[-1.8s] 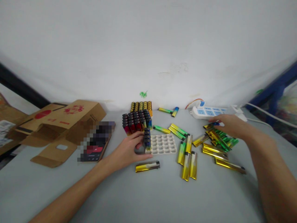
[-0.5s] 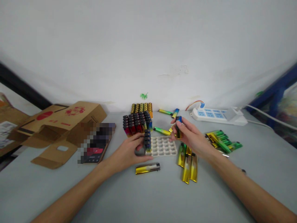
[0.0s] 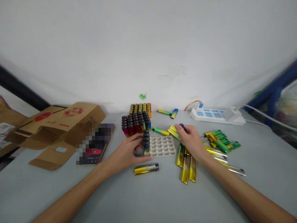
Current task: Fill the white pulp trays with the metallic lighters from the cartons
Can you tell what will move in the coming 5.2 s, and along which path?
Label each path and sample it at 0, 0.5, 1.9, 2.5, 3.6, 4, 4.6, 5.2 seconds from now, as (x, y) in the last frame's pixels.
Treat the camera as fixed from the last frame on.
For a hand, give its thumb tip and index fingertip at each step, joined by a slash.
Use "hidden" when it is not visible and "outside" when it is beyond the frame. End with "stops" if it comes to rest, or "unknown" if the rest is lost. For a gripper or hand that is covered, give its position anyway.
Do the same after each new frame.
blue and gold lighter: (183, 129) (182, 127) (147, 151) (147, 150) (143, 153) stops
silver and gold lighter: (146, 169) (146, 169) (146, 169) (146, 169) (145, 169) (164, 161) (181, 128) hidden
left hand: (151, 158)/(140, 153) (151, 158)/(139, 153) (150, 155)/(148, 149) (149, 156)/(149, 146) (148, 154)/(145, 147) (149, 156)/(146, 145) (147, 161)/(146, 149) (148, 161)/(147, 148)
right hand: (173, 124)/(181, 137) (173, 123)/(177, 132) (146, 154)/(147, 152) (146, 157)/(150, 148) (149, 174)/(147, 169) (164, 162)/(161, 160) (180, 127)/(179, 127) (172, 119)/(168, 119)

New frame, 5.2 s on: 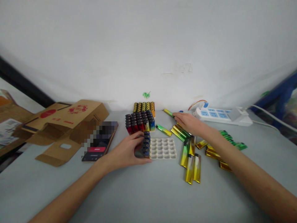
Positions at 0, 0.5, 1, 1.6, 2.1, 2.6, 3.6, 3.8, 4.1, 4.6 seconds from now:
blue and gold lighter: (179, 114) (183, 120) (183, 117) (187, 131) (184, 130) (183, 135) (161, 136) (158, 136) stops
green and gold lighter: (170, 113) (173, 119) (169, 121) stops
right hand: (175, 118)/(171, 118) (177, 120)/(182, 116) (177, 118)/(179, 120) (183, 123)/(187, 137) (181, 120)/(179, 134) (179, 128)/(183, 142) (162, 134)/(163, 131) (160, 137)/(162, 133) (160, 139)/(158, 135) (172, 133)/(168, 132)

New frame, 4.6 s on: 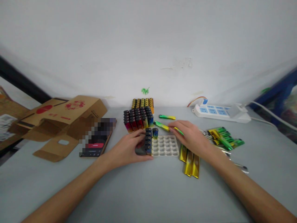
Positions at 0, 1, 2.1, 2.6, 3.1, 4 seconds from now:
silver and gold lighter: (195, 124) (191, 117) (183, 126) (182, 126) (172, 126) (155, 137)
left hand: (152, 158)/(146, 148) (151, 157)/(150, 142) stops
right hand: (170, 129)/(167, 128) (192, 117)/(190, 114) (176, 124)/(184, 135) (173, 123)/(181, 136) (172, 127)/(168, 129) (158, 139)/(155, 134)

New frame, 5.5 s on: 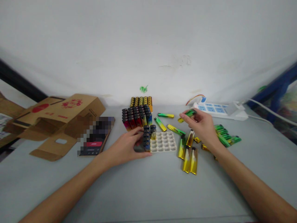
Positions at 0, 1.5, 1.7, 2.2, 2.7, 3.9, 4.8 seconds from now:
green and gold lighter: (187, 116) (186, 124) (185, 125) (175, 122) (157, 138) (154, 137) (153, 136)
right hand: (179, 115)/(182, 116) (183, 114)/(187, 131) (182, 117)/(185, 132) (176, 119)/(169, 124) (156, 141)/(157, 137) (153, 142)/(159, 140) (175, 128)/(177, 127)

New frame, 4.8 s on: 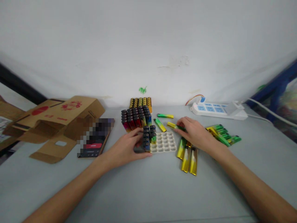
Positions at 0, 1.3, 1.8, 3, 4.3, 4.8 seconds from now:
green and gold lighter: (176, 126) (184, 123) (186, 125) (159, 138) (175, 127) (182, 129)
right hand: (175, 129)/(177, 127) (183, 114)/(184, 129) (183, 117)/(184, 130) (159, 139)/(157, 134) (173, 122)/(172, 120) (172, 125)/(181, 137)

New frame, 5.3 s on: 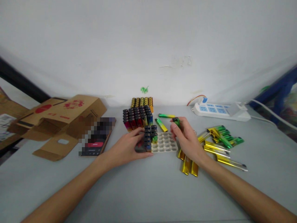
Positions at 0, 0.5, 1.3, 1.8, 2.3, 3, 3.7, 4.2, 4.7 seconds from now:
green and gold lighter: (161, 125) (161, 125) (161, 125) (169, 124) (182, 120) (186, 127) (186, 128) (174, 134) (161, 142)
green and gold lighter: (171, 135) (159, 141) (155, 142) stops
left hand: (152, 154)/(146, 146) (152, 155)/(146, 146) (153, 154)/(147, 144) (153, 154)/(147, 145) (152, 154)/(147, 143) (152, 154)/(150, 141) stops

